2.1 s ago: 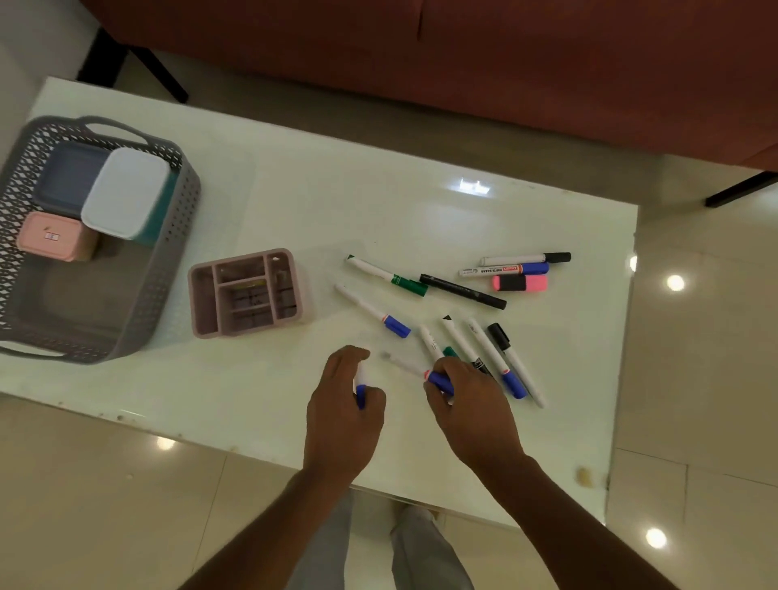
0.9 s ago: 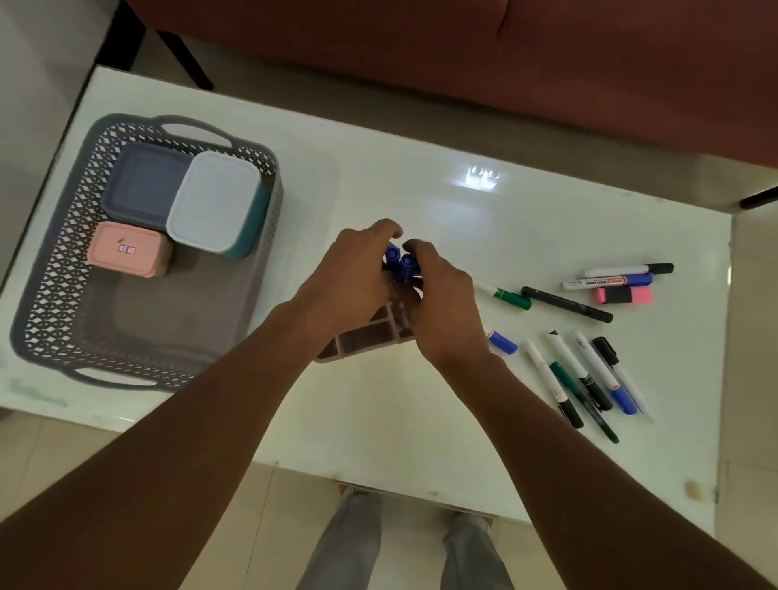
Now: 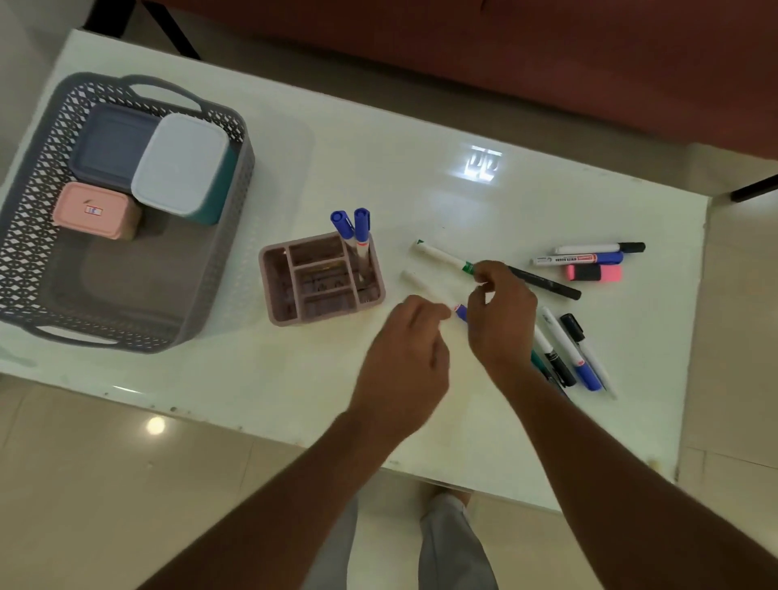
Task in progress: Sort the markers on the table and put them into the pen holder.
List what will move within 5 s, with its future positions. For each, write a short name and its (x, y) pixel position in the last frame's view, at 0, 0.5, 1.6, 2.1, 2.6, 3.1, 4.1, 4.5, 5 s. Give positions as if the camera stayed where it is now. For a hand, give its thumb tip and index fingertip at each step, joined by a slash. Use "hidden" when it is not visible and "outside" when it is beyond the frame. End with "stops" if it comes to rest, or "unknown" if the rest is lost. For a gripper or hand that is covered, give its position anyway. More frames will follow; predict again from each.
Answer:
blue-capped white marker: (434, 294) (430, 310) (349, 276) (346, 246) (362, 278) (363, 260) stops
green-capped white marker: (447, 258) (448, 264) (381, 264) (371, 240) stops
all-black marker: (542, 282) (542, 282) (542, 282) (542, 282) (542, 282) (528, 287) (387, 258) (380, 285) (380, 285)
black-capped white marker: (514, 347) (514, 347) (514, 347) (514, 346) (513, 344) (512, 343) (382, 359) (342, 332) (286, 279)
left hand: (432, 334)/(443, 310) (443, 334)/(464, 305) (352, 283)/(341, 263) (352, 250)/(340, 235) (381, 296)/(350, 264) (535, 351)/(514, 360) (392, 350)/(392, 359) (347, 324)/(343, 325) (274, 277)/(296, 276)
right hand: (483, 291)/(474, 267) (483, 279)/(480, 274) (380, 273)/(372, 253) (436, 285)/(430, 249) (511, 304)/(507, 281) (550, 294)/(549, 286) (378, 262)/(384, 250) (404, 299)/(407, 266) (301, 285)/(293, 265)

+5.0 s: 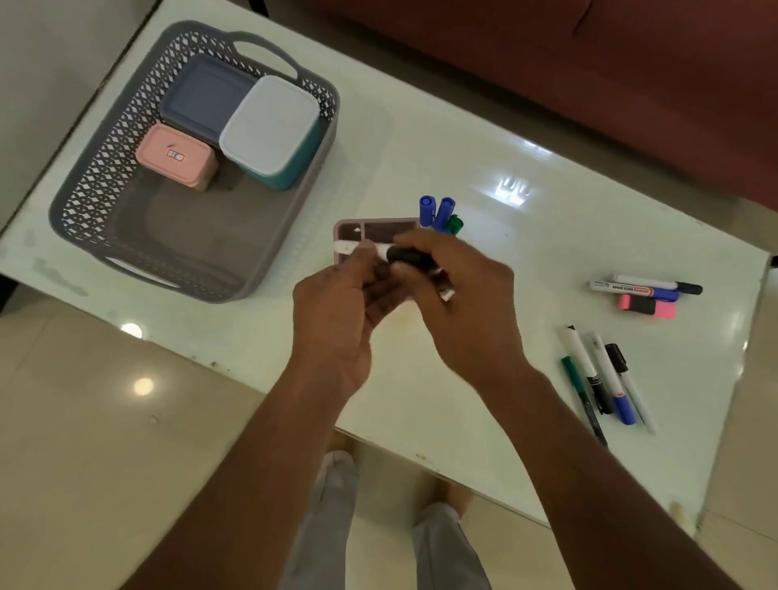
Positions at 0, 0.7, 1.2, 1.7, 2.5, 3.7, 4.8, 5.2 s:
black-capped white marker: (383, 252) (343, 220) stops
black-capped white marker: (590, 369) (590, 369) (590, 369) (590, 369) (590, 369) (590, 372) (448, 316) (339, 269)
blue-capped white marker: (613, 378) (613, 378) (613, 378) (613, 378) (613, 378) (621, 376) (498, 270) (362, 234)
black-capped white marker: (631, 386) (631, 386) (631, 386) (634, 377) (643, 367) (624, 391) (503, 255) (349, 228)
thin green pen: (585, 400) (585, 400) (585, 400) (596, 409) (567, 380) (559, 364) stops
left hand: (369, 249)/(388, 252) (331, 250)/(312, 221) (539, 409)/(538, 397) (598, 399)/(588, 396) (570, 376)/(561, 375) (596, 392)/(617, 365) (447, 327)/(445, 296) (323, 274)/(324, 246)
right hand: (403, 260)/(398, 239) (360, 231)/(365, 192) (594, 384)/(592, 370) (618, 393)/(627, 388) (635, 384)/(644, 378) (619, 408)/(635, 396) (501, 257)/(502, 242) (357, 225)/(363, 224)

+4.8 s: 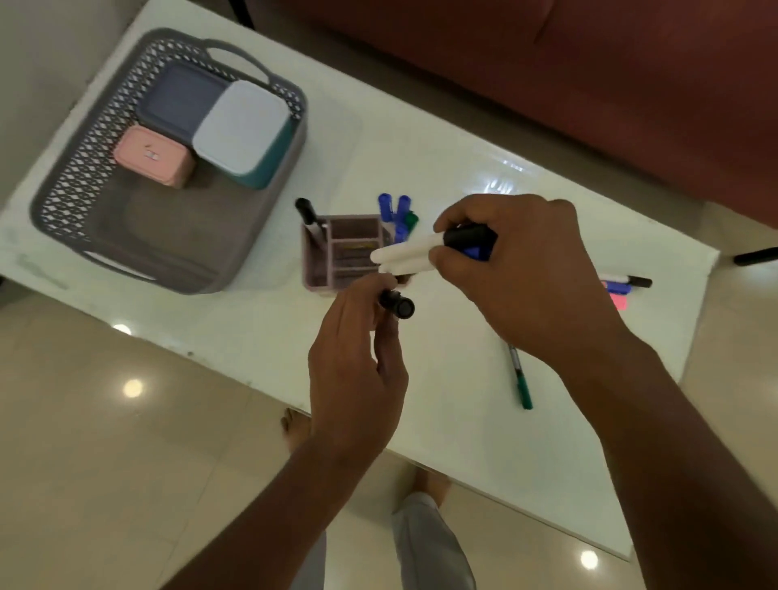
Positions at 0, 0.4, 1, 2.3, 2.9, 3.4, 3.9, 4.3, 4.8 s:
black-capped white marker: (394, 302) (312, 265) (298, 252) (308, 245) stops
blue-capped white marker: (432, 259) (330, 232) (330, 235) (319, 229) stops
black-capped white marker: (432, 244) (312, 224) (311, 222) (316, 207) stops
pair of white markers, black and blue caps: (614, 282) (614, 282) (614, 282) (614, 282) (604, 281) (591, 271) (553, 295) (423, 270) (329, 258)
thin green pen: (519, 371) (519, 371) (519, 371) (519, 371) (569, 361) stops
left hand: (390, 310)/(388, 283) (282, 265)/(284, 239) (277, 251)/(278, 228) (458, 379)/(455, 362) (573, 298)/(594, 268) (569, 275)/(575, 264) (538, 321)/(526, 311) (398, 313)/(373, 285) (326, 297)/(304, 265)
right hand: (433, 247)/(434, 234) (316, 220)/(324, 220) (322, 226)/(328, 221) (522, 377)/(540, 363) (589, 370)/(587, 363) (591, 365)/(588, 355) (567, 291)/(562, 290) (418, 257)/(423, 259) (314, 253)/(316, 249)

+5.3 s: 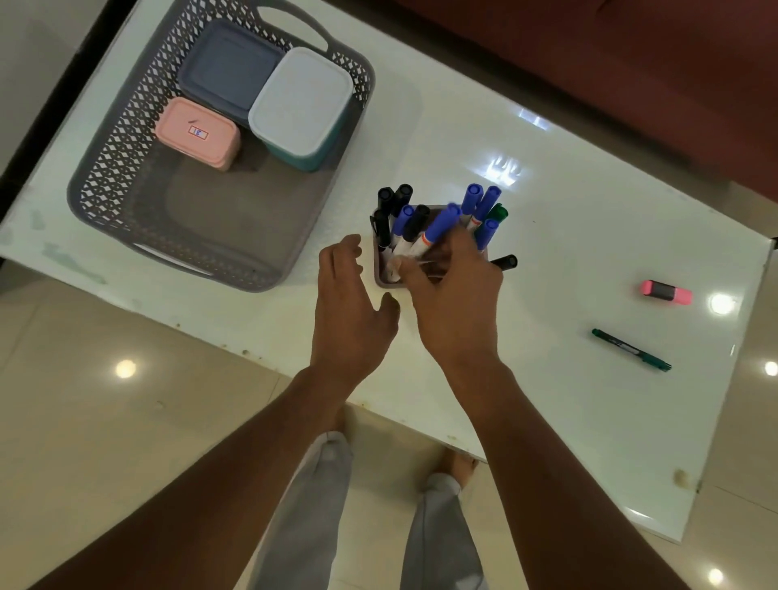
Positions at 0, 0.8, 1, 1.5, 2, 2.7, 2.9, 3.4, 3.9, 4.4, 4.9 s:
pair of white markers, black and blue caps: (421, 236) (390, 236) (398, 263) (395, 254) stops
thin green pen: (631, 349) (631, 349) (631, 349) (631, 349) (631, 349) (611, 327) (596, 272) (521, 241) (490, 250) stops
left hand: (393, 299)/(363, 240) (365, 234)/(389, 213) (372, 233)/(383, 217) (379, 270)/(370, 241) (513, 360)/(513, 358) (599, 336)/(591, 318) (549, 277)/(519, 272) (464, 268)/(456, 261) (480, 291)/(476, 277) (592, 317)/(591, 305) (660, 326)/(649, 286)
right hand: (402, 253)/(420, 236) (399, 238)/(390, 214) (412, 261)/(408, 242) (432, 269)/(425, 240) (575, 362)/(569, 343) (644, 320)/(642, 331) (640, 257)/(626, 269) (537, 230)/(537, 228) (532, 276)/(531, 230) (620, 299)/(626, 264) (676, 310)/(672, 288)

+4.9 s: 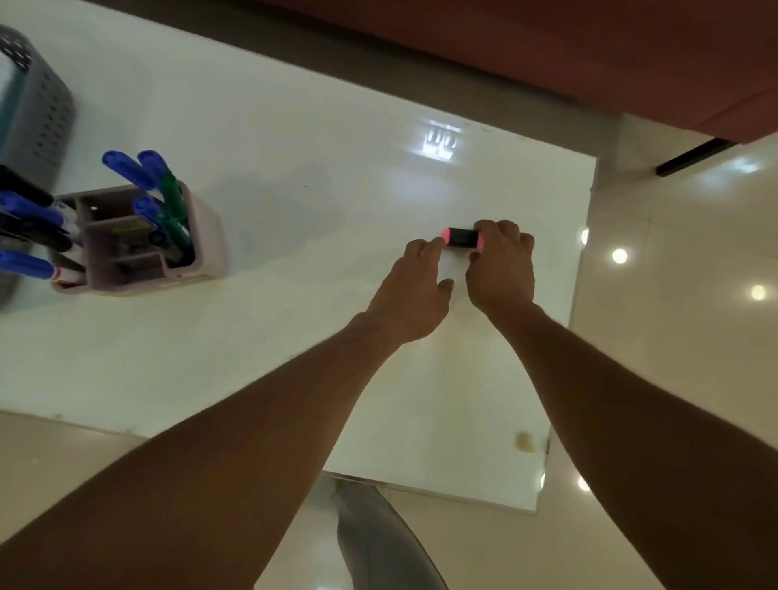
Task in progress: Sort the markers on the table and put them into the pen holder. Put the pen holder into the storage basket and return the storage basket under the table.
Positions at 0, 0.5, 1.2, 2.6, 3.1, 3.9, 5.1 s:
pink highlighter: (467, 238) (352, 216) (164, 179) (63, 250) stops
mauve compartment pen holder: (134, 240) (134, 240) (134, 240) (153, 240) outside (18, 251) (16, 273)
left hand: (449, 277)/(438, 234) (322, 235)/(326, 231) outside (7, 202)/(51, 208) outside outside outside
right hand: (484, 256)/(479, 231) (342, 198)/(339, 166) (36, 146)/(50, 137) (153, 213)/(111, 215) outside outside outside

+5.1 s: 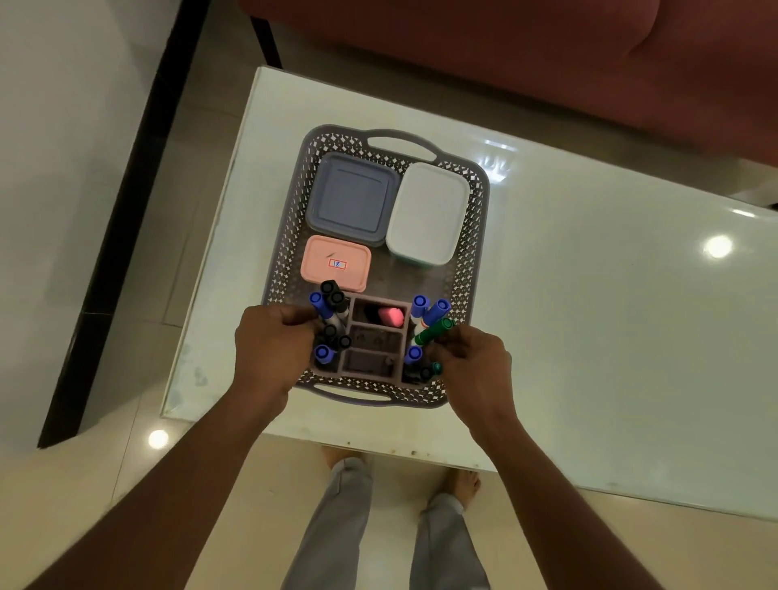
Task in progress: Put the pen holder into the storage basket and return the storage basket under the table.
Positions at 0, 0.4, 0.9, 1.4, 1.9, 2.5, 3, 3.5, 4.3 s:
gray storage basket with boxes: (374, 266) (374, 266) (374, 266) (368, 297) (311, 541) outside (355, 456) (366, 388) (367, 403)
left hand: (314, 327)/(319, 309) (311, 327)/(318, 307) (276, 293)/(280, 285) (262, 338)/(259, 336) outside outside (286, 476)/(285, 480) (307, 402)/(304, 396) (321, 415)/(326, 417)
right hand: (436, 348)/(430, 339) (432, 351)/(431, 339) (481, 319)/(483, 319) (452, 360)/(442, 386) outside outside (401, 496)/(395, 508) (409, 417)/(408, 435) (401, 448)/(395, 444)

